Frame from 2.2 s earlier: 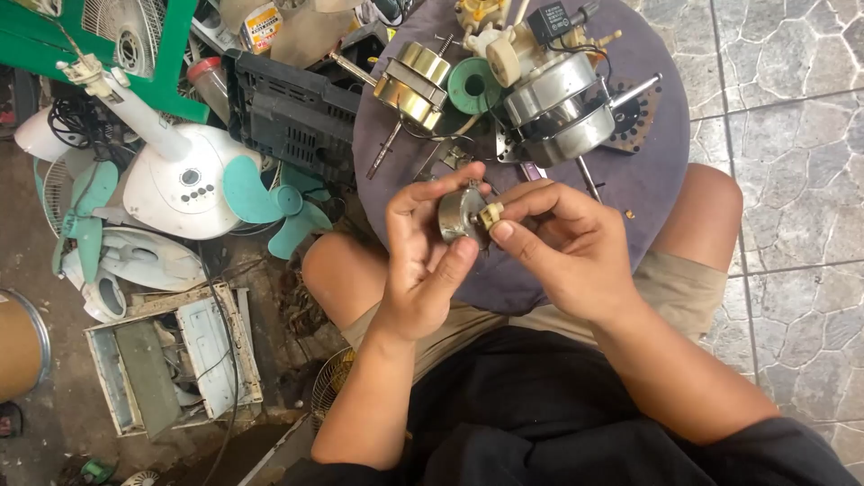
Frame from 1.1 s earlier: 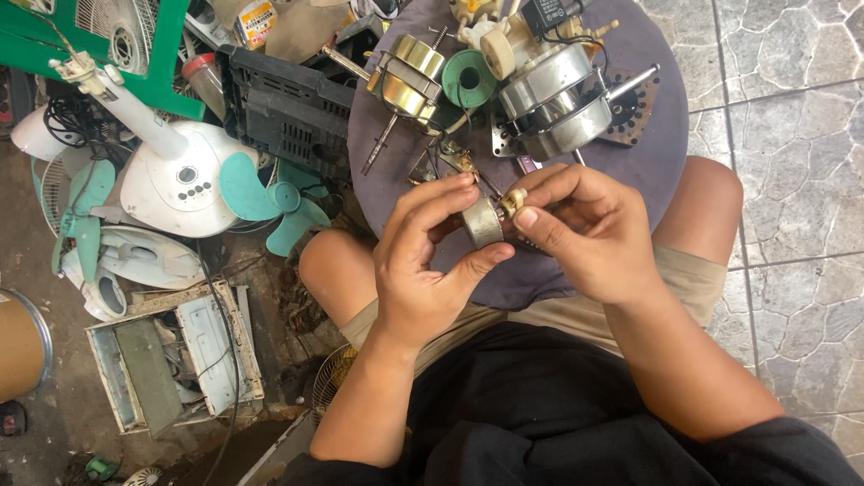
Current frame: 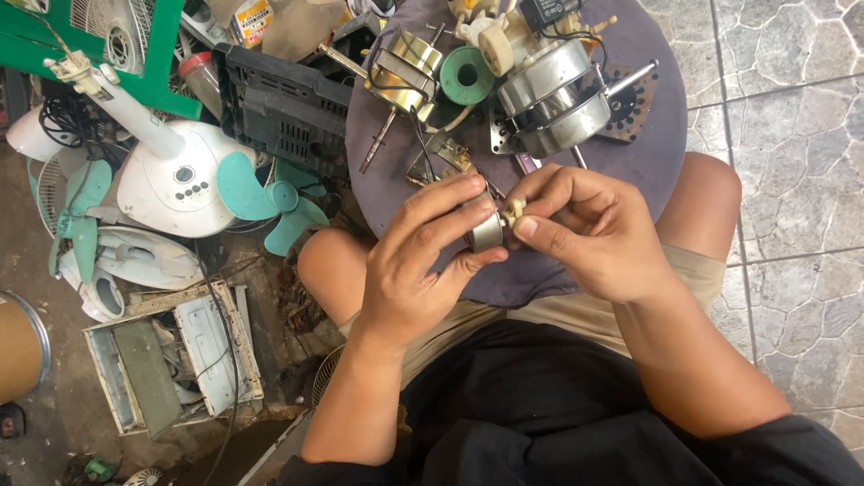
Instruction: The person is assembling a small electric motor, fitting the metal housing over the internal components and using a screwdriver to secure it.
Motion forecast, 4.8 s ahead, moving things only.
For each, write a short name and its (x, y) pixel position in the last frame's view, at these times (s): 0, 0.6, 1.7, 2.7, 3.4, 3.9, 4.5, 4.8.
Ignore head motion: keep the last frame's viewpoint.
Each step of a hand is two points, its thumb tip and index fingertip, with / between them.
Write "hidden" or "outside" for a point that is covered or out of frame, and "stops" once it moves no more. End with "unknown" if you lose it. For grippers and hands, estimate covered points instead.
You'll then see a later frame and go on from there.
small round metal motor with plastic crank: (487, 225) (484, 230) (472, 226) (448, 198) (456, 210) (455, 211) (456, 205) (441, 194)
left hand: (507, 248)/(487, 205) (508, 263)/(476, 200) (501, 254)/(468, 201) (461, 228)/(430, 158) (473, 232)/(447, 186) (468, 230)/(454, 184) (468, 222)/(455, 177) (461, 229)/(429, 165)
right hand: (526, 230)/(536, 228) (522, 241)/(521, 202) (500, 239)/(492, 206) (478, 217)/(471, 193) (485, 230)/(482, 183) (474, 238)/(471, 192) (473, 234)/(473, 190) (459, 215)/(469, 195)

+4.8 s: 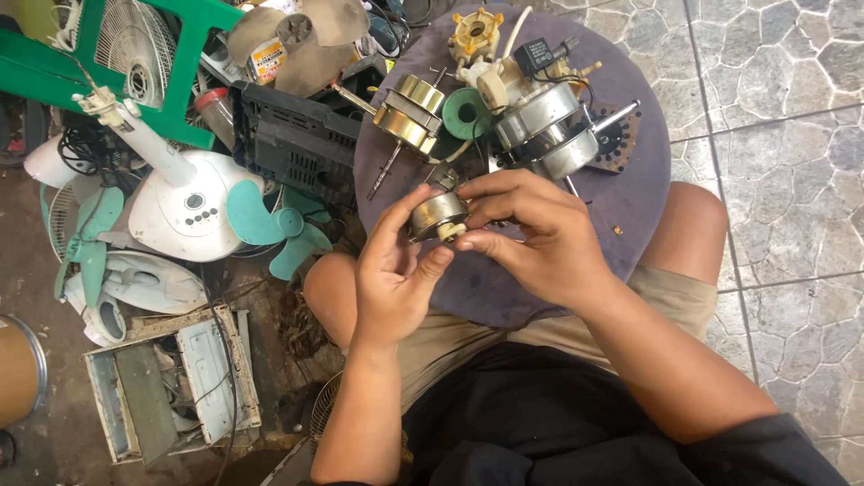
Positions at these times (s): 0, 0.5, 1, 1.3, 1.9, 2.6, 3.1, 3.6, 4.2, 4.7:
small round metal motor with plastic crank: (440, 216) (438, 222) (436, 214) (389, 210) (368, 208) (379, 222) (378, 234) (373, 230) (372, 234) (375, 241)
red-handled screwdriver: (506, 242) (506, 242) (504, 241) (503, 241) (526, 264) (541, 262) (530, 268) (522, 264) (516, 275) (520, 282)
left hand: (459, 248)/(430, 189) (468, 247)/(434, 200) (459, 234)/(435, 192) (393, 223)/(370, 189) (345, 210)/(352, 166) (403, 234)/(390, 199) (401, 239)/(395, 208) (393, 232)/(389, 202) (391, 238)/(388, 207) (395, 246)/(391, 213)
right hand: (457, 235)/(466, 217) (470, 232)/(464, 216) (457, 230)/(456, 219) (488, 240)/(489, 226) (544, 286)/(528, 249) (569, 294)/(562, 253) (561, 300)/(549, 261) (546, 276)/(534, 256) (542, 299)/(530, 261) (542, 307)/(533, 261)

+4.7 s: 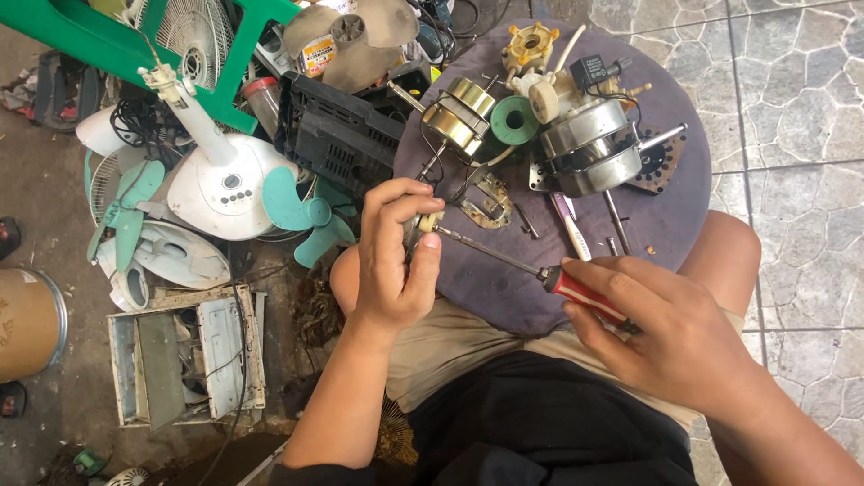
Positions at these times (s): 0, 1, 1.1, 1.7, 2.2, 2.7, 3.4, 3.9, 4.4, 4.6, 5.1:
small round metal motor with plastic crank: (417, 228) (411, 228) (410, 226) (414, 231) (397, 222) (410, 220) (412, 225) (415, 221) (418, 217) (420, 219) (398, 226)
red-handled screwdriver: (558, 281) (533, 285) (528, 288) (530, 289) (538, 270) (526, 286) (526, 291) (529, 282) (531, 272) (541, 271) (612, 233)
left hand: (436, 236)/(436, 203) (421, 222)/(434, 207) (419, 223)/(433, 208) (411, 225)/(429, 216) (415, 227)/(408, 200) (400, 204)/(416, 204) (401, 211)/(418, 211) (402, 205)/(421, 207) (404, 204)/(424, 199) (422, 222)/(443, 198) (416, 223)/(415, 203)
right hand: (573, 310)/(570, 264) (543, 307)/(540, 280) (539, 303)/(535, 306) (537, 309)/(540, 304) (552, 297)/(551, 258) (539, 309)/(538, 282) (537, 314)/(538, 303) (536, 304)/(540, 272) (538, 286)/(546, 257) (555, 295)/(551, 254) (611, 257)/(607, 216)

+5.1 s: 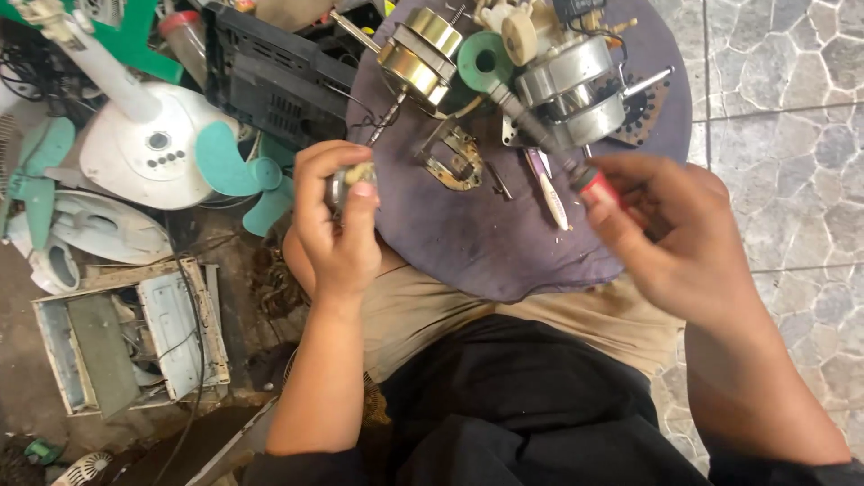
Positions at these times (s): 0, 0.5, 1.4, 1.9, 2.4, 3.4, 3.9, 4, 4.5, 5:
small round metal motor with plastic crank: (347, 188) (373, 198) (375, 213) (382, 218) (380, 220) (391, 218) (390, 212) (397, 207) (371, 186) (362, 192)
red-handled screwdriver: (589, 185) (504, 241) (519, 256) (523, 255) (521, 262) (483, 253) (485, 232) (489, 226) (526, 243) (500, 241)
left hand: (368, 183)/(365, 159) (359, 199)/(362, 163) (400, 214)/(389, 183) (407, 215)/(399, 190) (403, 218)/(398, 192) (408, 219)/(408, 201) (407, 205)/(411, 194) (414, 201)/(414, 188) (382, 186)/(369, 153) (374, 192)/(367, 166)
right hand: (588, 211)/(584, 166) (504, 260)/(506, 228) (541, 281)/(533, 257) (535, 281)/(532, 256) (540, 277)/(526, 273) (494, 263)/(488, 255) (505, 245)/(483, 221) (501, 234)/(490, 218) (520, 266)/(516, 208) (512, 275)/(492, 218)

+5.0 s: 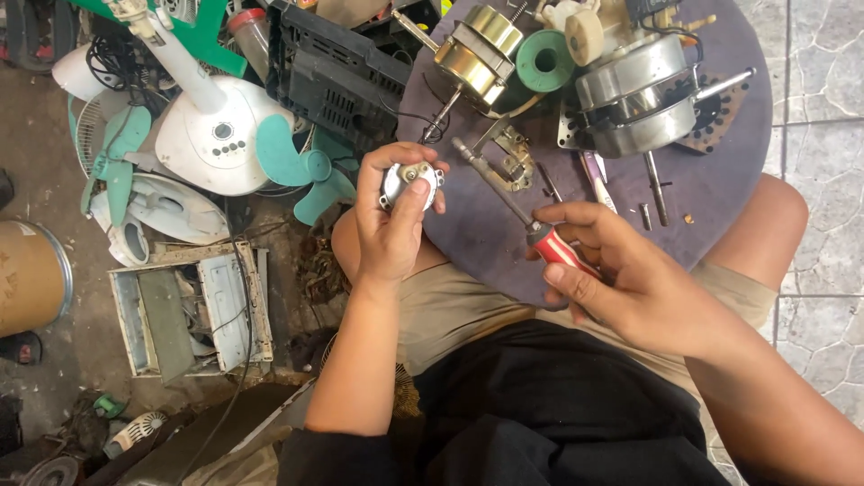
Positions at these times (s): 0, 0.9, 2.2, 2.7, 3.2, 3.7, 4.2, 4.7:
small round metal motor with plastic crank: (410, 185) (408, 193) (415, 201) (420, 203) (418, 197) (430, 195) (438, 197) (443, 202)
red-handled screwdriver: (545, 240) (544, 250) (546, 252) (546, 252) (539, 237) (552, 233) (546, 226) (539, 219)
left hand: (422, 185)/(416, 159) (448, 181)/(434, 169) (447, 179)/(436, 171) (447, 182)/(442, 174) (447, 183)/(440, 172) (451, 192)/(453, 173) (454, 191)/(461, 176) (457, 190)/(469, 177)
right hand: (556, 276)/(539, 217) (561, 280)/(552, 241) (573, 263)/(542, 249) (565, 268)/(539, 252) (574, 250)/(551, 218) (558, 249)/(576, 229) (546, 240)/(552, 210) (542, 227)/(549, 210)

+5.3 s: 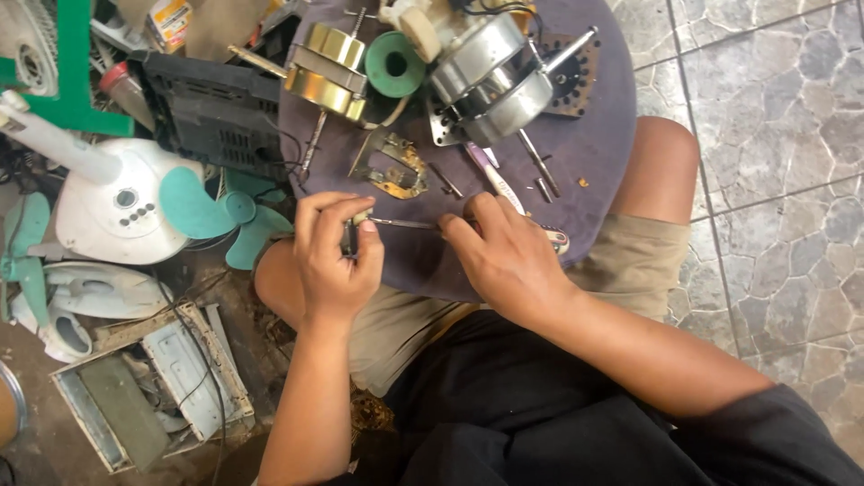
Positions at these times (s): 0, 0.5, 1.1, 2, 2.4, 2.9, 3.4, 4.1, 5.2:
small round metal motor with plastic crank: (352, 232) (335, 233) (310, 262) (353, 237) (370, 235) stops
red-handled screwdriver: (443, 227) (463, 232) (432, 235) (437, 239) (536, 243) stops
left hand: (368, 221)/(373, 203) (352, 220)/(357, 200) (315, 256)/(314, 222) (349, 244)/(346, 191) (382, 243)/(375, 195) (384, 232)/(383, 189) (394, 237)/(385, 189) (371, 237)/(384, 207) (386, 220)/(387, 213)
right hand: (449, 225)/(448, 221) (428, 233)/(426, 228) (455, 239)/(439, 234) (452, 249)/(447, 222) (396, 228)/(388, 218) (393, 222)/(386, 224) (402, 228)/(386, 223) (411, 226)/(412, 208) (407, 223)/(409, 207)

